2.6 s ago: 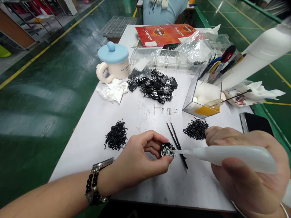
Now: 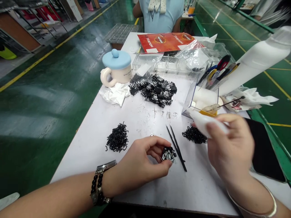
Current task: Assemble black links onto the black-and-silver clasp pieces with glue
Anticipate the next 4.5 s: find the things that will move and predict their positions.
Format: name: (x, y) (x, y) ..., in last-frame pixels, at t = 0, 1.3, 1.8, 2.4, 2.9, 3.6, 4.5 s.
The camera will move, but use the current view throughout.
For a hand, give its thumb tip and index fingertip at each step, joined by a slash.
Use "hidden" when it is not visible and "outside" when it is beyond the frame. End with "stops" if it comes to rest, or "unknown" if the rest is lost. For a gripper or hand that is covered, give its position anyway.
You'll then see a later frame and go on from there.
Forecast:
translucent glue bottle: (206, 124) (176, 115) stops
black-and-silver clasp piece: (169, 154) (172, 171) (173, 165) (172, 165) (167, 154) (168, 154) (170, 157)
small black link: hidden (176, 130) (172, 139) (174, 142) (175, 154) (174, 151) (175, 154)
left hand: (171, 164)/(171, 149) (171, 184)/(177, 161) (172, 180)/(175, 156) (171, 176)/(177, 155) (167, 165)/(172, 144) (169, 166)/(174, 145) (172, 168)/(172, 146)
right hand: (205, 125)/(211, 125) (178, 129)/(176, 134) (177, 140)/(174, 137) (178, 144)/(176, 140) (175, 158)/(175, 152) (177, 153)/(177, 155) (181, 160)/(178, 159)

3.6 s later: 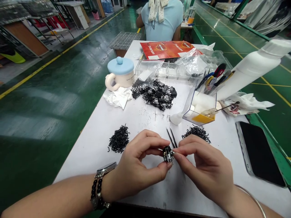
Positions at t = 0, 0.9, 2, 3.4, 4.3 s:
black-and-silver clasp piece: (168, 154) (170, 157) (171, 161) stops
left hand: (169, 166)/(173, 146) (171, 168)/(171, 147) (170, 170)/(172, 152) (175, 173)/(178, 152) (174, 173)/(174, 153)
right hand: (176, 154)/(176, 156) (180, 160)/(176, 159) (180, 165)/(175, 163) (178, 163)/(176, 158) (176, 164)/(177, 161)

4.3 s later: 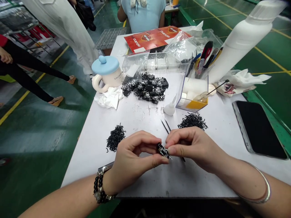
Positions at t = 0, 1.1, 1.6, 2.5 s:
black-and-silver clasp piece: (163, 151) (159, 142) (158, 133) (156, 138)
left hand: (167, 164)/(163, 144) (162, 153)/(162, 132) (156, 143)/(158, 128) (155, 143)/(153, 126)
right hand: (167, 154)/(168, 152) (179, 156)/(166, 148) (167, 167)/(161, 142) (225, 91)/(232, 74)

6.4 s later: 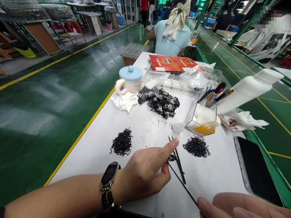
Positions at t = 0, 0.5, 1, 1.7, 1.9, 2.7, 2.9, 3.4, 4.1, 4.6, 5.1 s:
black-and-silver clasp piece: (171, 158) (172, 158) (169, 155) (165, 152) (166, 151) (166, 149) (165, 149) (163, 146) (166, 151) stops
black tweezers: (178, 162) (178, 162) (178, 162) (178, 162) (223, 159) (214, 160) (210, 154) (209, 173) (200, 146) (199, 147) (199, 148)
thin black applicator stick: hidden hidden (246, 124) (223, 122) stops
left hand: (163, 162)/(175, 143) (162, 161)/(176, 142) (164, 158)/(165, 128) (165, 153)/(163, 132) (164, 153)/(163, 132) (167, 149)/(161, 134) (166, 149)/(161, 134) (164, 148)/(158, 133) (167, 152)/(163, 135) (168, 151)/(167, 140) (169, 152)/(168, 144)

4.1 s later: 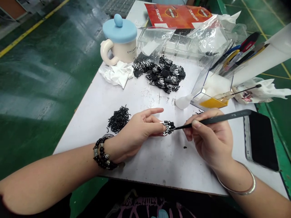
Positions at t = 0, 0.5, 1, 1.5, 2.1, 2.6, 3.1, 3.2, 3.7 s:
black tweezers: (213, 120) (209, 121) (207, 123) (205, 123) (202, 123) (219, 126) (225, 129) (223, 128) (212, 123)
left hand: (168, 128)/(164, 111) (170, 128)/(169, 116) (171, 129)/(170, 120) (171, 129)/(171, 120) (171, 129)/(172, 120) (167, 126)/(169, 118) stops
right hand: (194, 122)/(201, 121) (192, 122)/(201, 122) (191, 123)/(200, 122) (191, 125)/(200, 123) (189, 123)/(199, 123) (199, 125)/(208, 124) (196, 128)/(202, 127) (196, 128)/(204, 127) (195, 123)/(203, 122)

